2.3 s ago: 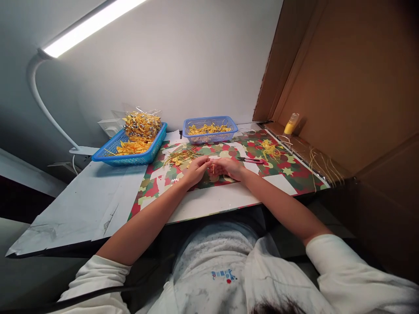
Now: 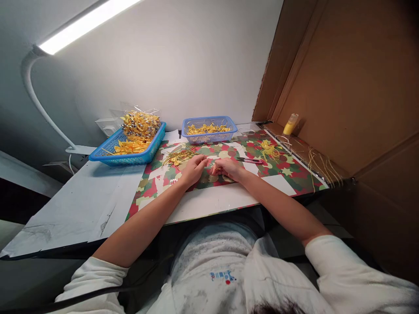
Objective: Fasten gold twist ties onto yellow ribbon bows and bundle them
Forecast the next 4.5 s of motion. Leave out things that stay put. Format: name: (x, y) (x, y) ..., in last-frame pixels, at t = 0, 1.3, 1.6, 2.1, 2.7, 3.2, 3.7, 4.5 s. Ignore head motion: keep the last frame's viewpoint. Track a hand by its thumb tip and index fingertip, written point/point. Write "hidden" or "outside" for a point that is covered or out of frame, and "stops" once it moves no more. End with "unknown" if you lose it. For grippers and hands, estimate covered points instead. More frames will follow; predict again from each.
left hand: (207, 160)/(204, 167) (207, 161)/(203, 167) (207, 161)/(203, 168) (213, 163)/(216, 159) (218, 168)/(209, 174) stops

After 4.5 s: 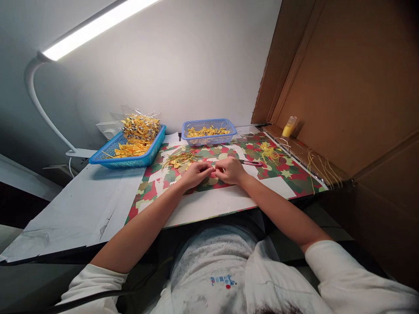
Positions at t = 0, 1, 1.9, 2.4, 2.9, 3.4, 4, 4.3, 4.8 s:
red thread snips: (251, 163) (251, 163) (245, 165) (233, 161) (217, 167) (217, 166) (217, 167) (217, 167) (227, 158)
needle with yellow thread: (214, 168) (214, 169) (211, 162) (211, 160) (209, 159) (211, 160) (212, 162) (212, 161) (205, 158)
left hand: (215, 169)/(212, 176) (214, 170)/(210, 176) (212, 161)/(209, 167) (210, 160)/(210, 164) (209, 158)/(207, 161) (211, 160)/(210, 163) (212, 161)/(210, 164) (212, 161)/(211, 165) (207, 158)/(204, 161)
right hand: (215, 171)/(221, 175) (213, 172)/(220, 176) (241, 166)/(245, 166) (224, 158)/(228, 162) (212, 162)/(211, 164) (212, 160)/(212, 163) (211, 159)/(212, 164) (212, 159)/(213, 164) (218, 153)/(216, 158)

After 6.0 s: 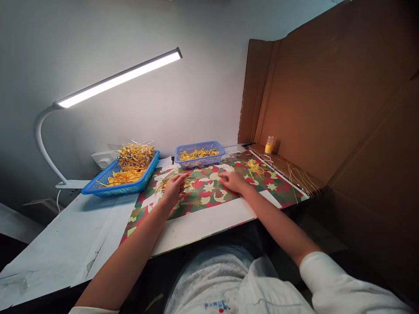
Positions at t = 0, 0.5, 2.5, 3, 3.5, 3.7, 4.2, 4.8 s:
red thread snips: (224, 178) hidden (242, 172) stops
needle with yellow thread: (189, 175) (190, 174) (260, 210) (275, 210) (281, 214) (306, 208) outside (300, 178)
right hand: (222, 180)/(220, 176) (243, 171)/(246, 172) (290, 210)/(281, 213) (307, 201)/(301, 202) (343, 179)/(335, 179) (362, 158)/(358, 159) outside (305, 159)/(303, 159)

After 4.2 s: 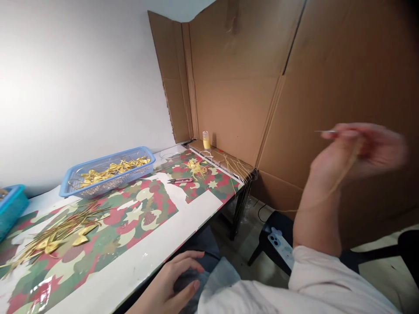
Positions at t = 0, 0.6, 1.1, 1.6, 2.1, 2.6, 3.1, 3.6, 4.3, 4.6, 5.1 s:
needle with yellow thread: (331, 190) (236, 169) (235, 166) (233, 166) (233, 166) (233, 164) (233, 165) (232, 167) (231, 166) (232, 165) (228, 174)
left hand: (195, 279)/(202, 275) (215, 199)/(218, 189) (218, 175)/(217, 170) (214, 173)/(212, 168) (215, 175)/(216, 167) (224, 164)/(224, 154) (225, 167)/(224, 159) (226, 171)/(226, 164) (222, 167)/(223, 158) (214, 167)/(216, 158) (230, 171)/(231, 174)
right hand: (336, 127)/(344, 126) (237, 151)/(236, 151) (236, 153)/(236, 152) (234, 154)/(234, 155) (233, 154)/(232, 155) (234, 153)/(233, 155) (234, 154)/(233, 155) (233, 156)/(232, 158) (232, 157)/(231, 158) (234, 155)/(233, 156) (222, 165)/(216, 167)

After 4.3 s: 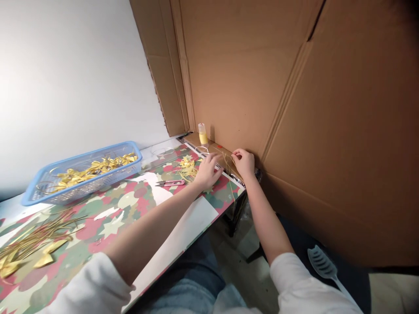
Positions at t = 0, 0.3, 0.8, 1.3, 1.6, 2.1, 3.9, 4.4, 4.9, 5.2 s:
needle with yellow thread: (231, 166) (233, 165) (226, 181) (221, 217) (221, 216) (221, 217) (220, 238) (230, 218) (232, 216) (246, 201)
left hand: (221, 167)/(222, 156) (210, 168)/(213, 157) (227, 179)/(229, 180) (212, 190)/(210, 204) (211, 190)/(208, 204) (211, 190)/(208, 204) (212, 190)/(207, 204) (233, 220)/(216, 223) (235, 221)/(222, 228) (249, 220)/(244, 232)
right hand: (233, 155)/(232, 156) (235, 152)/(234, 154) (218, 170)/(211, 170) (229, 157)/(225, 153) (226, 155)/(225, 157) (227, 156)/(225, 159) unknown

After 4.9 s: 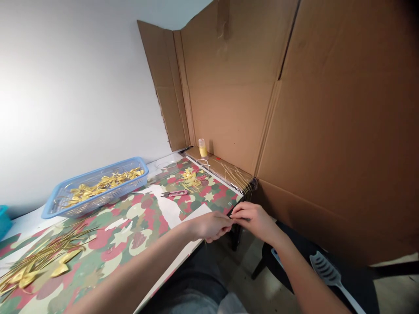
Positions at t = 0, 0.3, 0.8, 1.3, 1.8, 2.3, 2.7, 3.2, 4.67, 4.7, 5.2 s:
needle with yellow thread: (231, 220) (243, 206) (240, 213) (241, 214) (241, 213) (241, 213) (241, 214) (242, 214) (234, 223) stops
left hand: (234, 223)/(223, 230) (247, 223)/(243, 235) (254, 262)/(251, 278) (256, 271)/(252, 282) (257, 273)/(251, 280) (257, 275)/(251, 280) (256, 276)/(250, 282) (255, 277)/(250, 284) (239, 298)/(238, 312) (239, 298)/(238, 312) (237, 293)/(237, 306)
right hand: (231, 219)/(228, 222) (241, 187)/(239, 188) (227, 162)/(226, 164) (227, 163)/(227, 166) stops

